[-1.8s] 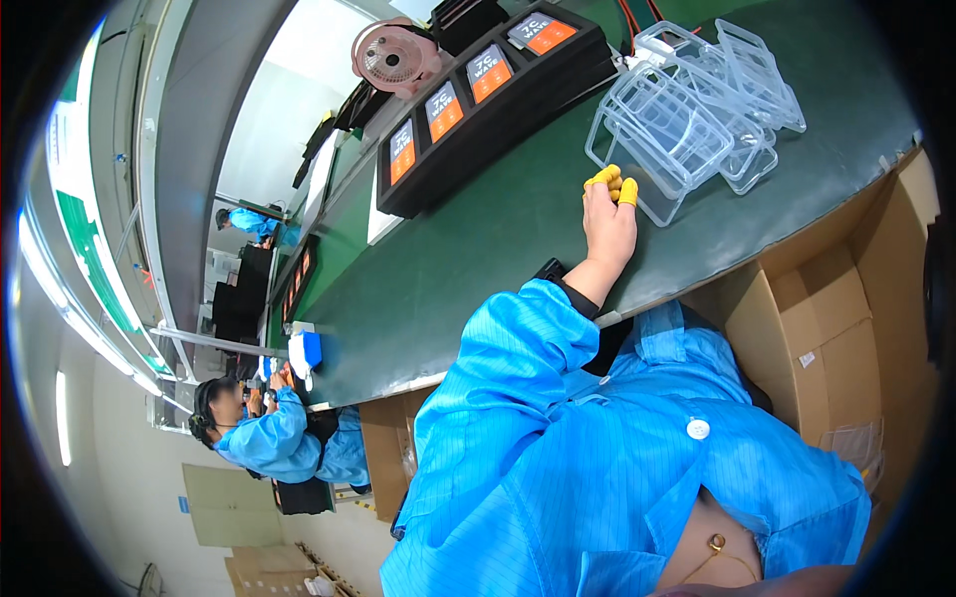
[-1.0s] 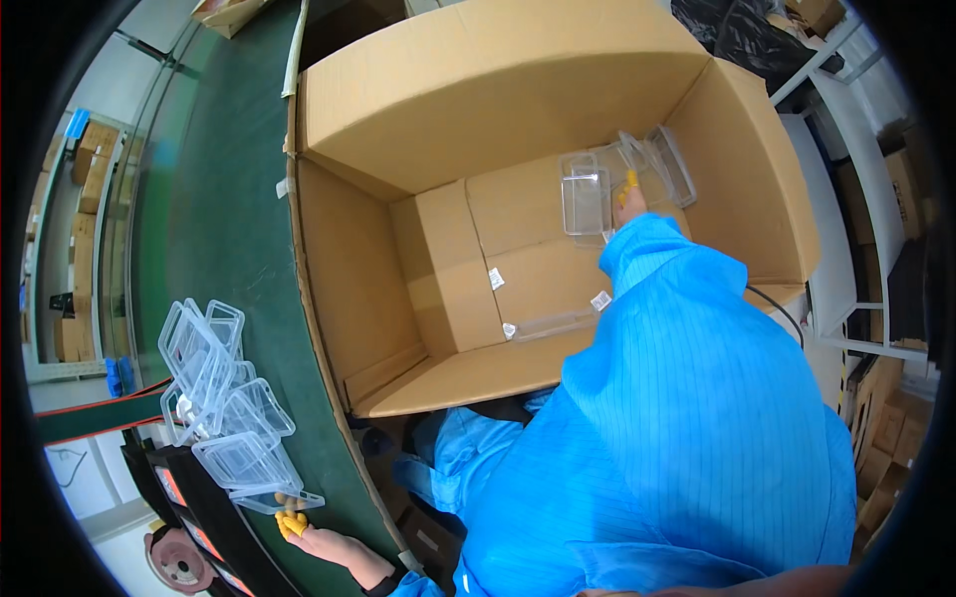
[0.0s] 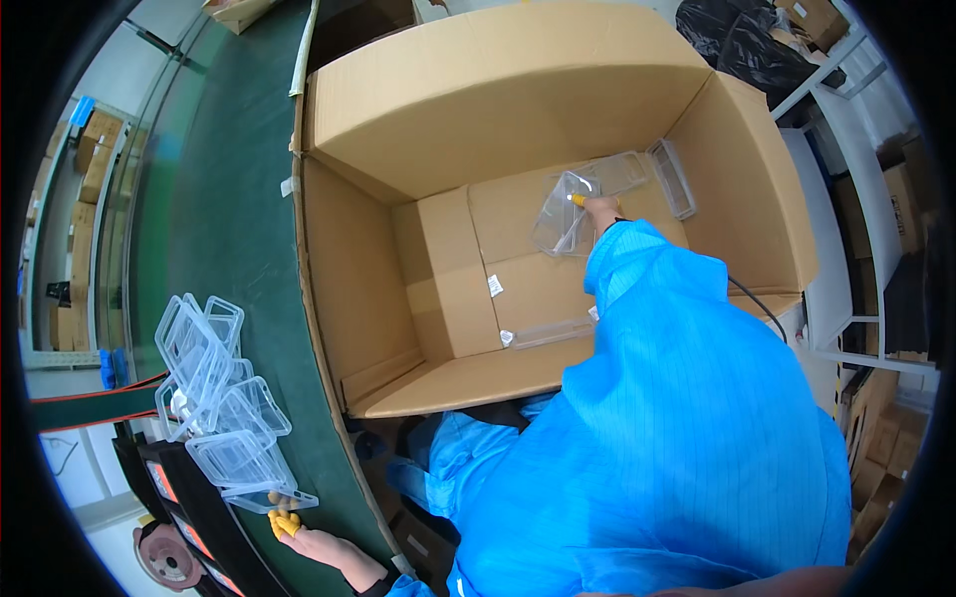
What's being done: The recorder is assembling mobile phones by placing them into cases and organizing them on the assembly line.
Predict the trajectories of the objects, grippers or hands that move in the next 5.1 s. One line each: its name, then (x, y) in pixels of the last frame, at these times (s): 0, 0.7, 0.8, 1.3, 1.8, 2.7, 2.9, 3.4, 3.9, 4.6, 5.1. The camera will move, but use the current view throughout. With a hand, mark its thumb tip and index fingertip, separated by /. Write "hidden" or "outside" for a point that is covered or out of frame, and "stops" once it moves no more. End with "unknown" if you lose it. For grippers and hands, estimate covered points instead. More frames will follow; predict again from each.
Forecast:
bunch of clear phone cases: (568, 213) (607, 187) (602, 187) (598, 182) (584, 175) (171, 255) (180, 327) (206, 374) stops
left hand: (288, 527)/(271, 511) (291, 529)/(269, 512) (291, 529)/(269, 514) (293, 525)/(273, 509) (290, 514)/(273, 499) (302, 483)/(284, 480) (315, 474)/(282, 476) unknown
right hand: (577, 200)/(597, 205) (635, 180)/(635, 181) (635, 178)/(636, 179) (617, 173)/(618, 171) (617, 160)/(611, 158) (137, 225)/(136, 226) (157, 348)/(144, 304) (175, 383)/(153, 351) (134, 373)/(116, 395) (342, 544)/(320, 540) (350, 527)/(331, 529)

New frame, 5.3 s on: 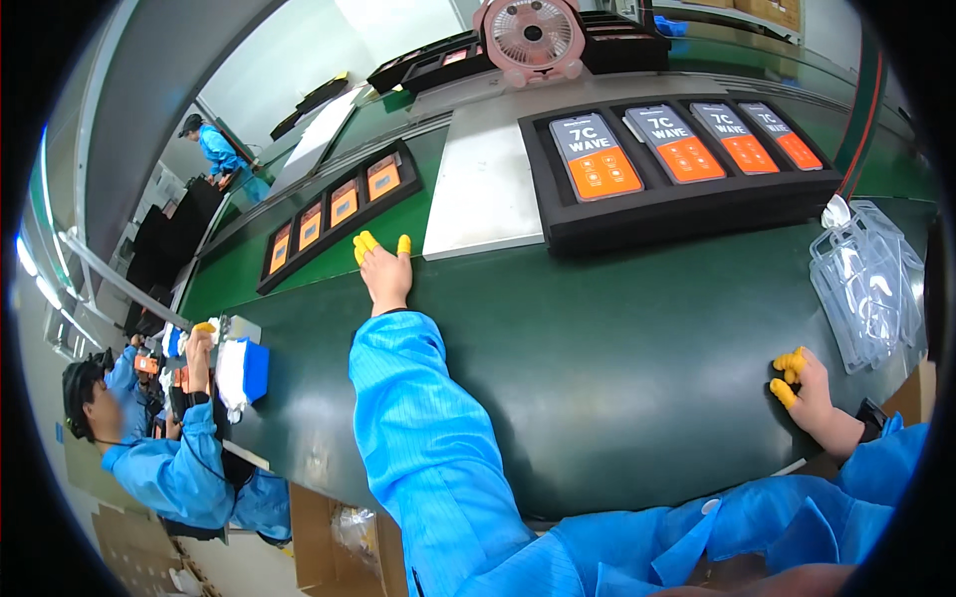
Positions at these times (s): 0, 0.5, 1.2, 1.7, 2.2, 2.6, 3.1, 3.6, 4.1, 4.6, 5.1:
black foam tray of orange phones: (333, 212) (333, 212) (351, 206) (345, 221) (399, 278) (419, 340) (501, 379) (492, 372) stops
orange smartphone: (384, 178) (384, 178) (384, 178) (384, 178) (384, 178) (384, 178) (384, 178) (384, 178) (384, 178) (384, 178) (550, 354)
clear phone case: hidden hidden hidden hidden hidden hidden (869, 283) (793, 300) (716, 404) (764, 406) (756, 409)
left hand: (401, 243)/(368, 242) (411, 207)/(390, 190) (407, 206)/(388, 189) (352, 227)/(344, 221) (414, 395)/(401, 363) (446, 451)/(429, 421) (573, 458)/(541, 437) (732, 460)/(723, 407) (643, 442)/(626, 413) (596, 428)/(568, 412) (605, 416)/(557, 398)
right hand: (773, 384)/(779, 367) (780, 385)/(793, 378) (779, 386)/(790, 381) (768, 382)/(777, 377) (755, 380)/(761, 374) (737, 380)/(741, 361) (872, 303)/(888, 285) (815, 369)/(823, 324) (770, 420)/(758, 410) (746, 458)/(745, 438) (782, 401)/(787, 371)

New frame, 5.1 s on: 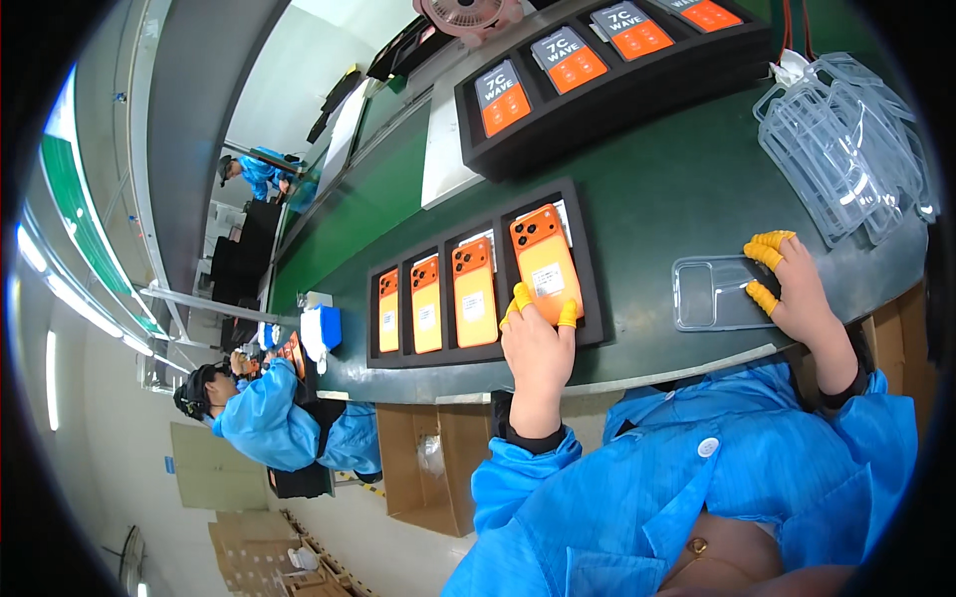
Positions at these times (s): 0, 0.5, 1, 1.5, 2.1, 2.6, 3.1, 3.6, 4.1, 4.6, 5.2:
orange smartphone: (545, 264) (548, 262) (711, 260) (733, 310) (733, 307) (709, 294) (710, 291) (706, 303) (698, 314) (717, 261) (597, 260)
clear phone case: (724, 293) (724, 293) (724, 293) (724, 293) (731, 301) (702, 288) (702, 288) (703, 298) (697, 310) (711, 261) (592, 261)
left hand: (567, 307)/(526, 296) (538, 284)/(538, 267) (683, 319)/(680, 283) (685, 340)/(672, 259) (717, 382)/(674, 279) (697, 344)/(659, 272) (673, 320)/(654, 295) (667, 320)/(653, 294) (662, 337)/(638, 292) (712, 359)/(713, 342) (534, 310)/(568, 311)
right hand: (757, 286)/(754, 251) (762, 275)/(760, 249) (724, 273)/(707, 257) (762, 330)/(761, 304) (740, 347)/(744, 240) (707, 321)/(750, 232) (726, 311)/(747, 252) (724, 321)/(751, 279) (719, 339)/(749, 308) (728, 293)/(717, 270) (766, 260)/(799, 206)

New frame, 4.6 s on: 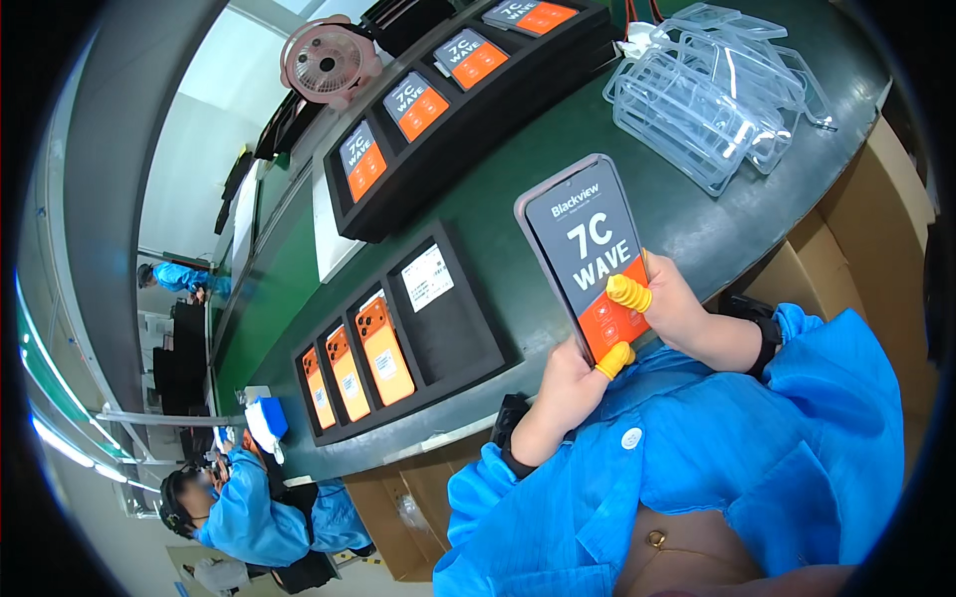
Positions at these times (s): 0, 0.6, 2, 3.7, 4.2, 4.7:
orange smartphone: (589, 257) (471, 295) (430, 293) stops
orange smartphone: (384, 349) (384, 349) (384, 349) (371, 332) (580, 288) (610, 296)
clear phone case: (589, 257) (471, 294) (431, 293) stops
clear phone case: hidden hidden (645, 110) (600, 294) stops
left hand: (621, 347)/(620, 330) (429, 356)/(464, 347) (493, 329)/(467, 331) (369, 354)/(369, 340) (572, 346)/(523, 275) (606, 367)/(517, 283)
right hand: (608, 284)/(595, 264) (642, 237)/(663, 172) (706, 120)/(692, 95) (652, 241)/(651, 205) (626, 296)/(628, 270) (651, 332)/(617, 239)

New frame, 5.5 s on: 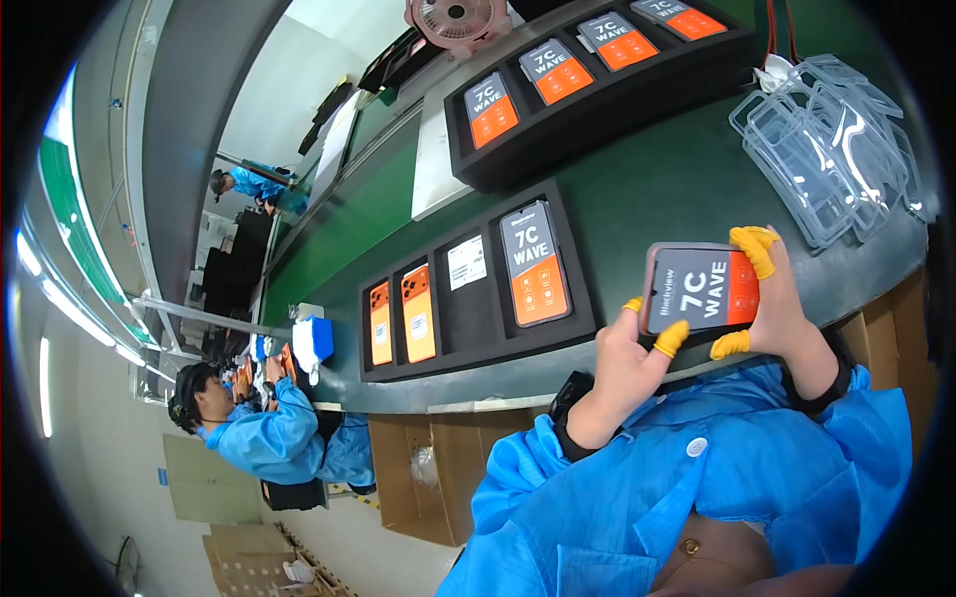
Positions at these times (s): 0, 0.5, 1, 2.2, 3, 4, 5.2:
orange smartphone: (702, 288) (698, 300) (696, 274) (470, 291) stops
orange smartphone: (418, 313) (418, 313) (418, 313) (418, 313) (418, 313) (412, 315) (702, 303)
clear phone case: (699, 285) (702, 296) (702, 273) (470, 291) stops
clear phone case: hidden hidden hidden (829, 163) (720, 254) (712, 301) (712, 301)
left hand: (680, 326)/(660, 302) (668, 329)/(640, 282) (688, 354)/(687, 330) (578, 326)/(563, 291) (641, 348)/(635, 312) (401, 340)/(398, 342) (674, 353)/(638, 279)
right hand: (710, 336)/(743, 236) (715, 315)/(736, 252) (698, 313)/(692, 291) (806, 212)/(809, 190) (746, 276)/(752, 257) (755, 278)/(750, 250) (728, 346)/(718, 253)

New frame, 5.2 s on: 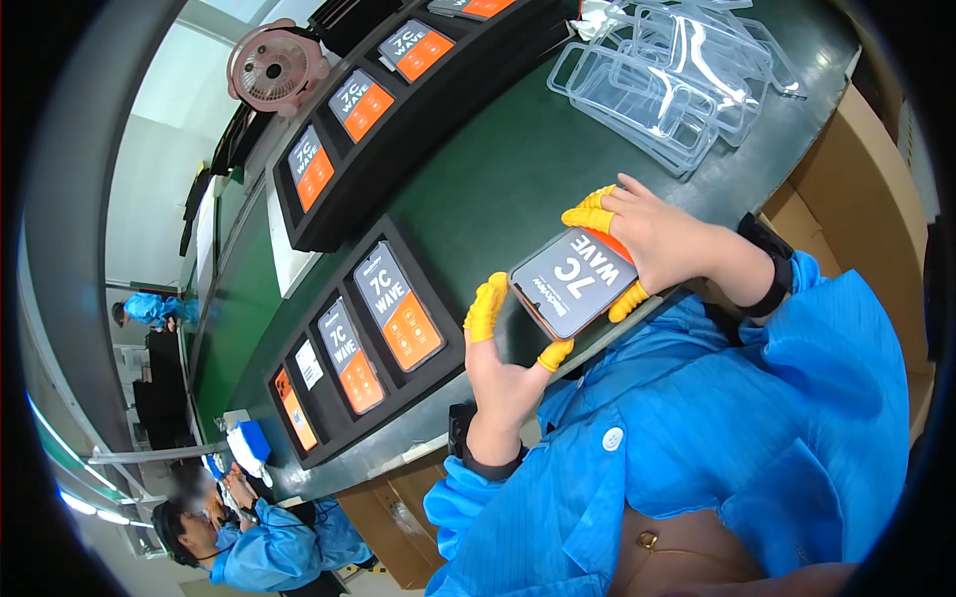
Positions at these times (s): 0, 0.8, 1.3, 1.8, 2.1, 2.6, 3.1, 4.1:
orange smartphone: (578, 279) (558, 286) (555, 278) (540, 271) (577, 257) (582, 248) (594, 278) (319, 389)
clear phone case: (575, 281) (554, 284) (551, 275) (539, 268) (573, 256) (584, 246) (600, 274) (319, 389)
left hand: (569, 340)/(499, 285) (550, 326)/(526, 301) (537, 310)/(516, 296) (526, 297)/(503, 287) (603, 339)/(556, 281) (604, 328)/(589, 308) (572, 339)/(562, 323) (308, 418)/(317, 412)
right hand: (625, 309)/(577, 223) (578, 321)/(573, 209) (572, 310)/(580, 215) (568, 294)/(574, 218) (577, 297)/(585, 204) (568, 288)/(562, 241) (573, 332)/(561, 261) (717, 73)/(720, 39)

